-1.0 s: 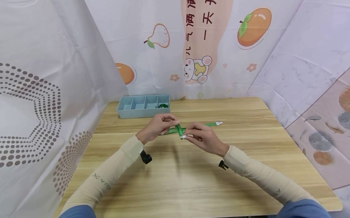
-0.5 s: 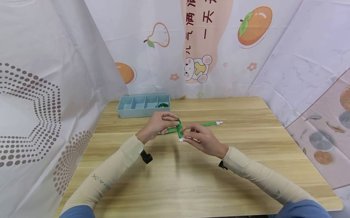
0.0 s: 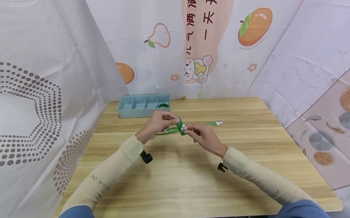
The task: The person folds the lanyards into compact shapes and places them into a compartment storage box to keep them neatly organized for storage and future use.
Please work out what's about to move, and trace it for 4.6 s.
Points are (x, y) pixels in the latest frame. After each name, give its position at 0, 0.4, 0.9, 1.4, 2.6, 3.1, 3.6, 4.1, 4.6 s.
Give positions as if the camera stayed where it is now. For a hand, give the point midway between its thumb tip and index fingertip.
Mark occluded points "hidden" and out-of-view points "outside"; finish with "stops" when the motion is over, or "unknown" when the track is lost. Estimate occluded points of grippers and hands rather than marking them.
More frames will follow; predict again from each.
green lanyard with white clip: (181, 128) (184, 127) (185, 127) (185, 128) (183, 127) (182, 127) (183, 126) (182, 123) (178, 120)
left hand: (178, 121) (181, 124) (182, 125) (183, 126) (181, 122) (172, 120) (133, 105) (115, 109) (115, 111)
right hand: (183, 133) (183, 128) (185, 124) (185, 124) (181, 126) (180, 127) (181, 126) (181, 123) (177, 119)

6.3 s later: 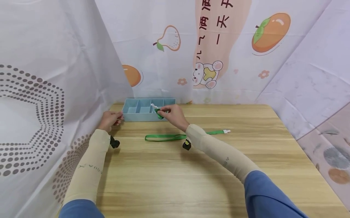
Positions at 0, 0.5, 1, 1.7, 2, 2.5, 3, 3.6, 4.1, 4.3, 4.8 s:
green lanyard with white clip: (158, 113) (150, 111) (147, 108) (146, 106) (144, 109) (143, 110) (144, 112) (151, 112) stops
left hand: (119, 113) (119, 114) (119, 114) (119, 114) (120, 114) (119, 114) (119, 114) (120, 113) (121, 113) (121, 114) (132, 119)
right hand: (156, 112) (147, 111) (144, 108) (142, 105) (142, 108) (144, 110) (143, 110) (146, 108) (166, 115) (174, 119) (194, 128)

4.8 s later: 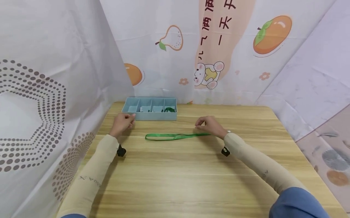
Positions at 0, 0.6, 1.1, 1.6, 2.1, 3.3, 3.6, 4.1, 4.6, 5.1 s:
green lanyard with white clip: (185, 136) (185, 136) (187, 136) (188, 136) (188, 135) (192, 131) (188, 131) (186, 129) (187, 129) (195, 128)
left hand: (132, 118) (153, 133) (151, 136) (149, 138) (152, 136) (200, 110) (196, 103) (197, 101) (198, 97) (198, 95)
right hand: (195, 128) (205, 134) (215, 135) (224, 134) (224, 128) (199, 103) (196, 108) (194, 106) (189, 109) (195, 105)

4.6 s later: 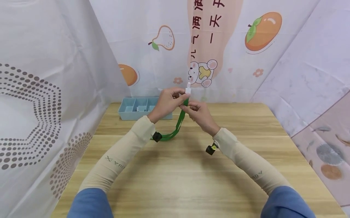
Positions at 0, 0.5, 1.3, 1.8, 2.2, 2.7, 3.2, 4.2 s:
green lanyard with white clip: (178, 127) (186, 126) (184, 113) (178, 98) (174, 93) (175, 98) (178, 101) (178, 99)
left hand: (188, 95) (188, 93) (186, 82) (173, 59) (164, 47) (174, 58) (181, 65) (176, 57)
right hand: (181, 107) (187, 103) (178, 118) (179, 139) (180, 146) (183, 136) (176, 104) (179, 140)

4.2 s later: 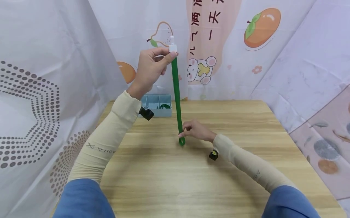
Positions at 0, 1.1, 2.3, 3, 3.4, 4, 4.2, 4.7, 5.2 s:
green lanyard with white clip: (177, 96) (170, 101) (165, 103) (165, 106) (166, 107) (168, 111) (171, 112) (175, 117) (180, 113)
left hand: (175, 53) (155, 53) (140, 53) (147, 60) (155, 66) (162, 71) (165, 75) (174, 83) (181, 93)
right hand: (178, 138) (202, 129) (200, 142) (195, 139) (187, 145) (185, 131) (184, 125) (182, 115) (183, 96)

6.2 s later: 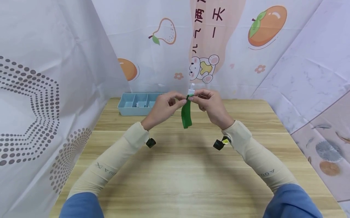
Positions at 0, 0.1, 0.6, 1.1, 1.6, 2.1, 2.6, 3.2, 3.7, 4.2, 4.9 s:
green lanyard with white clip: (186, 110) (185, 112) (186, 114) (192, 108) (193, 108) (192, 108) (191, 112) (189, 116) (190, 121) stops
left hand: (185, 101) (184, 106) (186, 120) (180, 123) (172, 116) (167, 113) (165, 112) (165, 115) (167, 120) (167, 117) (171, 122)
right hand: (189, 96) (189, 96) (191, 97) (205, 93) (211, 93) (213, 99) (212, 107) (209, 115) (210, 120) stops

